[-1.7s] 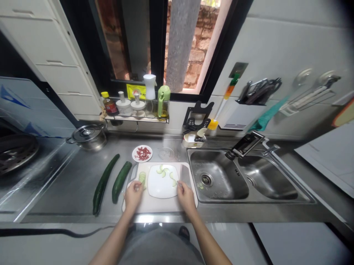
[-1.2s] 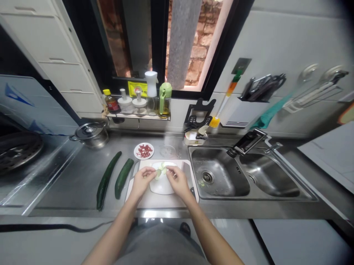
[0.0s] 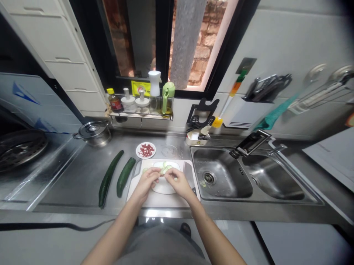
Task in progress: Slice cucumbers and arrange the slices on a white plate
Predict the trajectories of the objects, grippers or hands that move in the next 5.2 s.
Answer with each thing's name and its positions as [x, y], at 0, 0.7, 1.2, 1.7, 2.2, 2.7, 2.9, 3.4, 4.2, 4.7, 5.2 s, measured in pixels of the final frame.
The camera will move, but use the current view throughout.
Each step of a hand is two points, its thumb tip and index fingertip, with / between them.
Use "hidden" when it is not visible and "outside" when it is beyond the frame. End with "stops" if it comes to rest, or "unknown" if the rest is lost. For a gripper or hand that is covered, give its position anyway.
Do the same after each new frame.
thin cucumber slice: [163, 173] [162, 173] [165, 173] [170, 172] [173, 174] stops
left hand: [161, 173]/[160, 170] [162, 176]/[161, 166] [166, 176]/[163, 170] [169, 175]/[167, 172] [170, 176]/[170, 175] [170, 176]/[171, 174] [170, 177]/[173, 176] stops
right hand: [165, 175]/[166, 176] [166, 175]/[165, 176] [170, 175]/[169, 177] [177, 173]/[177, 174] [177, 172]/[177, 174] [178, 172]/[177, 172] [182, 168]/[181, 168] [179, 180]/[178, 178] [179, 180]/[177, 179] [184, 175]/[182, 176] [183, 176]/[182, 175]

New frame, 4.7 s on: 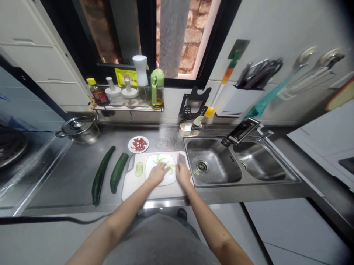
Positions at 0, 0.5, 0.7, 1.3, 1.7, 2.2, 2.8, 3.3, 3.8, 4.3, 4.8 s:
right hand: [178, 166]/[177, 166] [177, 167]/[176, 166] [175, 169]/[174, 169] [172, 171]/[172, 171] [177, 167]/[177, 166] [176, 166]/[176, 165] [173, 169]/[175, 166] [174, 168]/[175, 166] [173, 169]/[174, 168] [173, 170]/[171, 169] [172, 170]/[170, 169]

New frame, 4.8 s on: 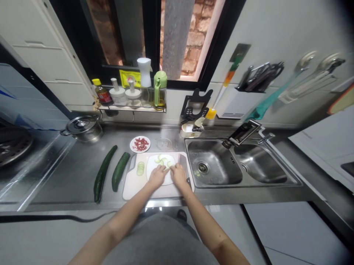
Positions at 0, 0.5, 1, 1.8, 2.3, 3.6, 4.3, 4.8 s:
thin cucumber slice: hidden hidden [140, 172] [140, 173] [149, 171] [157, 165] [158, 165] [159, 167]
left hand: [165, 173]/[170, 169] [160, 175]/[165, 170] [137, 175]/[133, 171] [138, 174]/[138, 172] [148, 169]/[146, 168] unknown
right hand: [173, 170]/[171, 169] [172, 170]/[170, 169] [174, 174]/[171, 172] [173, 174]/[170, 173] [162, 169]/[159, 167] [160, 168]/[158, 168] [161, 167]/[160, 170] [162, 169]/[160, 171]

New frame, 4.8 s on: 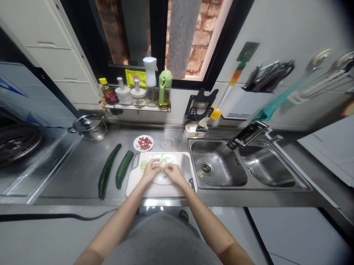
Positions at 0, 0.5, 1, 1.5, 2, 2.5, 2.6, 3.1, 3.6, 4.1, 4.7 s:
thin cucumber slice: [162, 166] [164, 172] [163, 176] stops
left hand: [163, 167]/[160, 160] [160, 173]/[161, 167] [159, 175]/[163, 170] [161, 175]/[162, 172] stops
right hand: [165, 168]/[163, 170] [166, 175]/[164, 178] [166, 177]/[165, 177] [166, 179]/[165, 180] [165, 179]/[164, 179] [165, 180]/[165, 181] [165, 180]/[164, 180] [165, 179]/[165, 181] [165, 179]/[164, 180] stops

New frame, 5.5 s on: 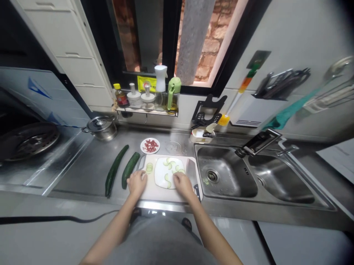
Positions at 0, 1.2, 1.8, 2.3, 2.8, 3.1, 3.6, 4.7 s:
thin cucumber slice: [149, 170] [150, 169] [159, 165] [166, 164] [164, 165] [164, 165] [164, 166] [166, 169]
left hand: [145, 175]/[145, 172] [147, 170]/[147, 168] [158, 165]/[156, 164] [166, 165]/[163, 163] [162, 165]/[161, 161] [159, 163]/[165, 167] [163, 165]/[164, 161] [164, 169]/[160, 166]
right hand: [176, 176]/[173, 178] [180, 179]/[176, 180] [175, 170]/[172, 169] [167, 163]/[165, 163] [167, 163]/[166, 165] [167, 163]/[166, 165] [167, 166]/[166, 168] [170, 165]/[169, 166]

